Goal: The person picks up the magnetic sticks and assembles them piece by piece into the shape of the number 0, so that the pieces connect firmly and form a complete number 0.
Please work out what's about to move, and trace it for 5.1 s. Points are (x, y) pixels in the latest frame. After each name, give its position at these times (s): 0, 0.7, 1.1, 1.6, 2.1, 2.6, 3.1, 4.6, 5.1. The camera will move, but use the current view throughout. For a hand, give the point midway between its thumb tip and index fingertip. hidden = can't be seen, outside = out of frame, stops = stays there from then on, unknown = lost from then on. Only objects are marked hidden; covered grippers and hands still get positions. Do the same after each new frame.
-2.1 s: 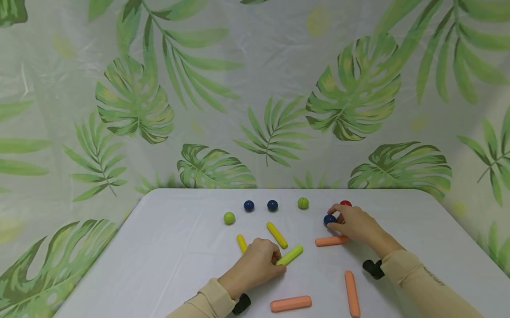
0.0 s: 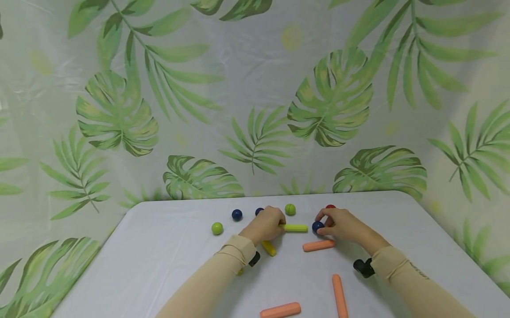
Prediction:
dark blue ball: (260, 212) (260, 212) (260, 212) (260, 212) (260, 212) (260, 212) (260, 213) (264, 221) (268, 224)
left hand: (286, 230) (289, 230) (288, 229) (289, 225) (279, 215) (266, 208) (265, 209) (270, 221) (273, 224)

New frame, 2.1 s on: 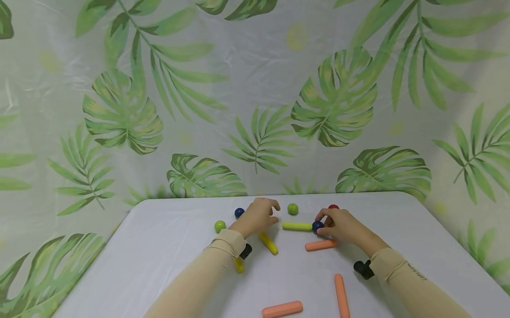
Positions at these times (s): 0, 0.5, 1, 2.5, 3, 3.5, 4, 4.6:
dark blue ball: (263, 212) (263, 212) (263, 212) (267, 220) (271, 223) stops
left hand: (282, 215) (269, 207) (268, 209) (273, 220) (276, 223) (277, 224) (276, 223) (274, 220)

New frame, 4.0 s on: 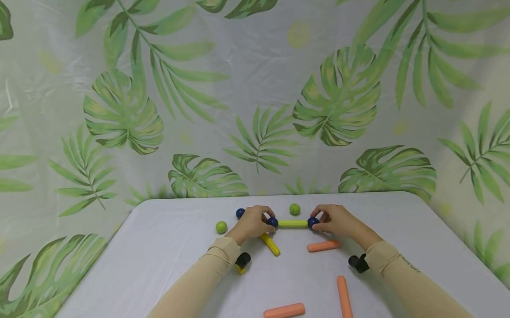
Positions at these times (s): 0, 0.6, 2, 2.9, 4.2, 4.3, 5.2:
yellow stick: (270, 244) (270, 244) (270, 247) (270, 255) (269, 256) (268, 255) (265, 246)
left hand: (278, 224) (275, 220) (270, 242) (270, 250) (268, 253) stops
right hand: (314, 223) (314, 222) (288, 224) (272, 223) stops

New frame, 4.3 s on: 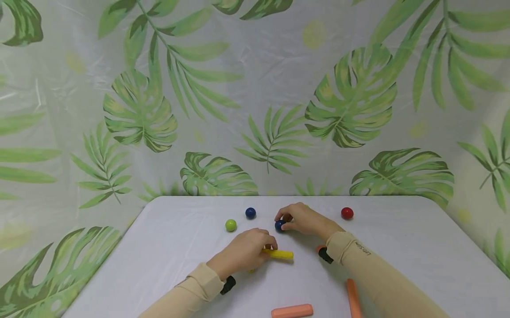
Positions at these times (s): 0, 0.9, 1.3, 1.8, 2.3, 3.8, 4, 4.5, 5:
yellow stick: (277, 254) (275, 246) (274, 246) (277, 245) stops
left hand: (276, 252) (276, 252) (277, 250) (280, 248) (283, 248) (274, 238) (268, 234) (254, 223) (238, 214)

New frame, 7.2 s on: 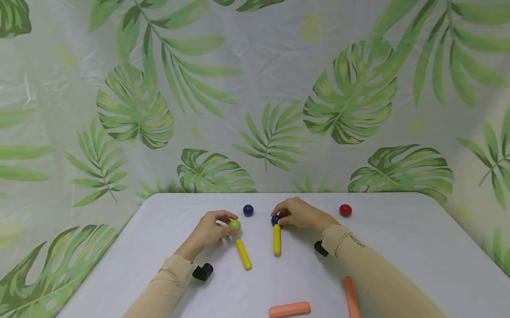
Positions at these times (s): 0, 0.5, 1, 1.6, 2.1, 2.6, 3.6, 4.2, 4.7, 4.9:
lime green ball: (235, 226) (251, 241) (264, 258) (272, 262) (275, 263) (276, 261) (276, 259) stops
left hand: (242, 224) (257, 241) (269, 256) (277, 262) (279, 263) (279, 262) (279, 260) (280, 256) (278, 256) (272, 256)
right hand: (278, 219) (278, 219) (278, 219) (278, 219) (278, 219) (278, 219) (278, 217) (284, 239) (282, 247) (282, 249)

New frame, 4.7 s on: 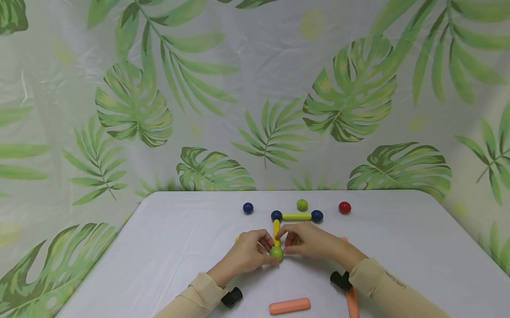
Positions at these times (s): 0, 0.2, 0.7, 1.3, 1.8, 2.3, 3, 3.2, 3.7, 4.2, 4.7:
salmon orange stick: (290, 306) (290, 306) (290, 306) (296, 313) (301, 315) stops
yellow stick: (237, 239) (237, 239) (237, 239) (237, 239) (237, 239) (244, 251) (244, 255) (243, 257) (246, 264) (257, 277) (267, 284)
left hand: (278, 254) (272, 254) (279, 299) (286, 316) (276, 284) (248, 239) (252, 246) (251, 247) (252, 255) (263, 267) (271, 271)

